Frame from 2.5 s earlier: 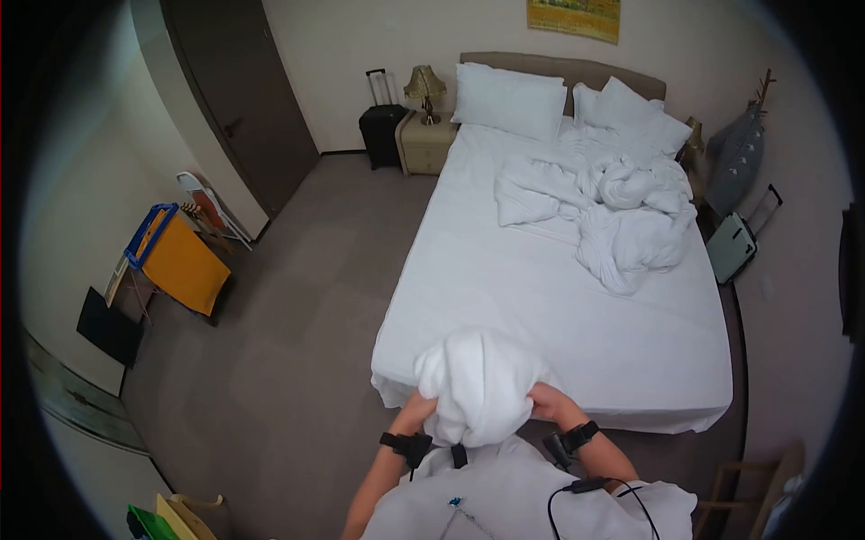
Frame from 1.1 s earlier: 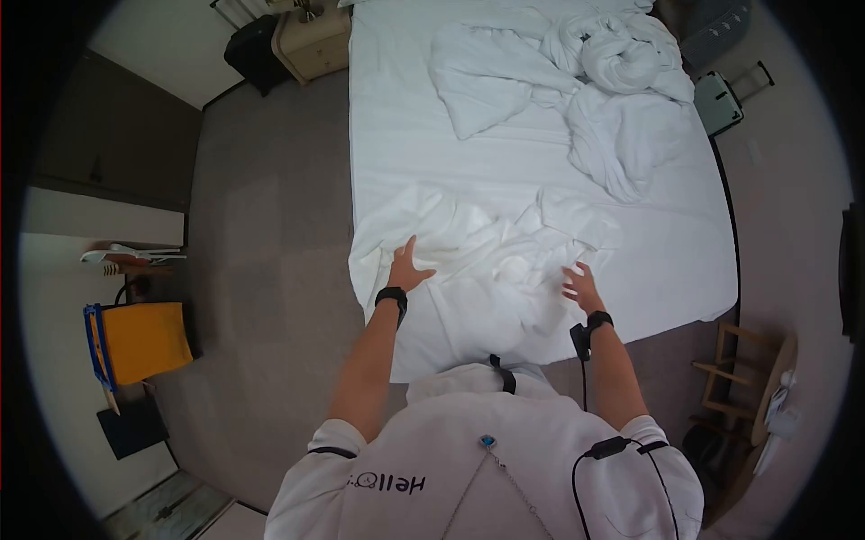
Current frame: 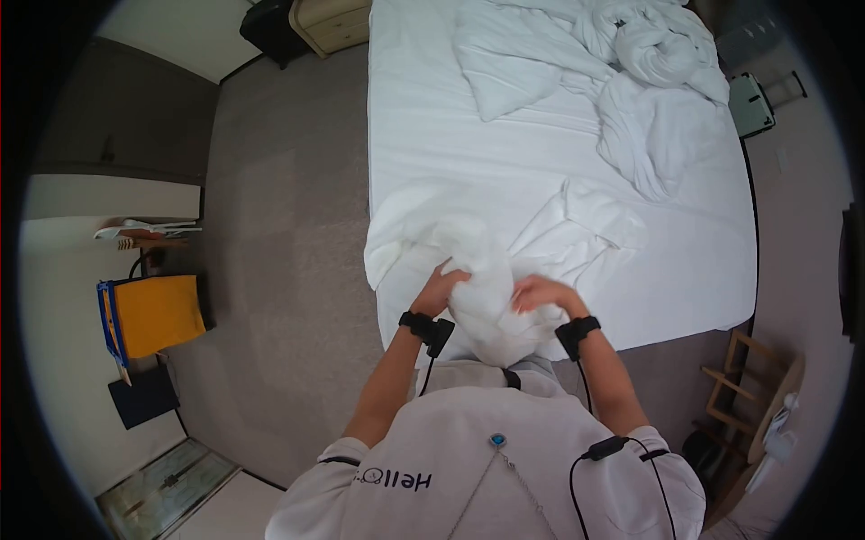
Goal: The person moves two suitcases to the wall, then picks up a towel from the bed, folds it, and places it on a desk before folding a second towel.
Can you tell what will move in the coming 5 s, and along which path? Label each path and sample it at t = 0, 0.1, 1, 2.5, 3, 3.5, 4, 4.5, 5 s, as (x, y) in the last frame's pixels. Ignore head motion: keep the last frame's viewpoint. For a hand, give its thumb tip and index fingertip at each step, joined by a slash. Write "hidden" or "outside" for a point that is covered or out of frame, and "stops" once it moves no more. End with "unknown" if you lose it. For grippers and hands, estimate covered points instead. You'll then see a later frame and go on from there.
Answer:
large white towel: (487, 267) (482, 262) (536, 216) (494, 245) (493, 141) (495, 165) (502, 179) (497, 185) (499, 231)
left hand: (467, 275)/(474, 265) (482, 300)/(488, 285) (423, 263)/(421, 249) (323, 254)/(330, 231) (322, 108)/(327, 83) (420, 209)/(400, 204) (415, 259)/(403, 254) (448, 277)/(448, 287) (429, 337)/(412, 336)
right hand: (518, 300)/(511, 297) (535, 237)/(533, 234) (629, 199)/(636, 190) (640, 200)/(644, 203) (633, 54)/(645, 46) (586, 186)/(607, 173) (616, 233)/(623, 224) (585, 272)/(598, 285) (569, 332)/(564, 326)

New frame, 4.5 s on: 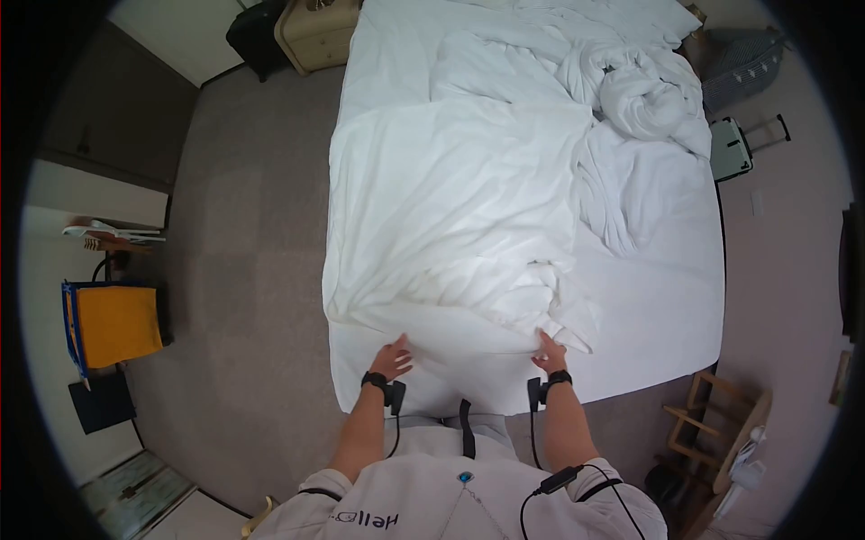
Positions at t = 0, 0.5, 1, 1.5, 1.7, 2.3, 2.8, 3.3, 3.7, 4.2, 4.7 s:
large white towel: (459, 240) (457, 290) (445, 321) (443, 343) (447, 335) (448, 335) (455, 337) (468, 350) (462, 360) (458, 338) (456, 337)
left hand: (402, 336)/(402, 343) (382, 392)/(365, 388) (453, 432)/(455, 413) (404, 491)/(420, 467) (360, 448)/(366, 427) (450, 458)/(472, 423) (465, 504)/(481, 464) (455, 506)/(473, 467) (493, 502)/(502, 485) (480, 433)/(482, 419) (468, 395)/(471, 385)
right hand: (545, 332)/(558, 343) (524, 394)/(520, 387) (459, 438)/(454, 422) (499, 397)/(502, 384) (531, 429)/(528, 421) (504, 472)/(501, 455) (525, 390)/(523, 385) (591, 416)/(585, 405) (573, 428)/(583, 420) (507, 420)/(502, 410) (485, 432)/(496, 400)

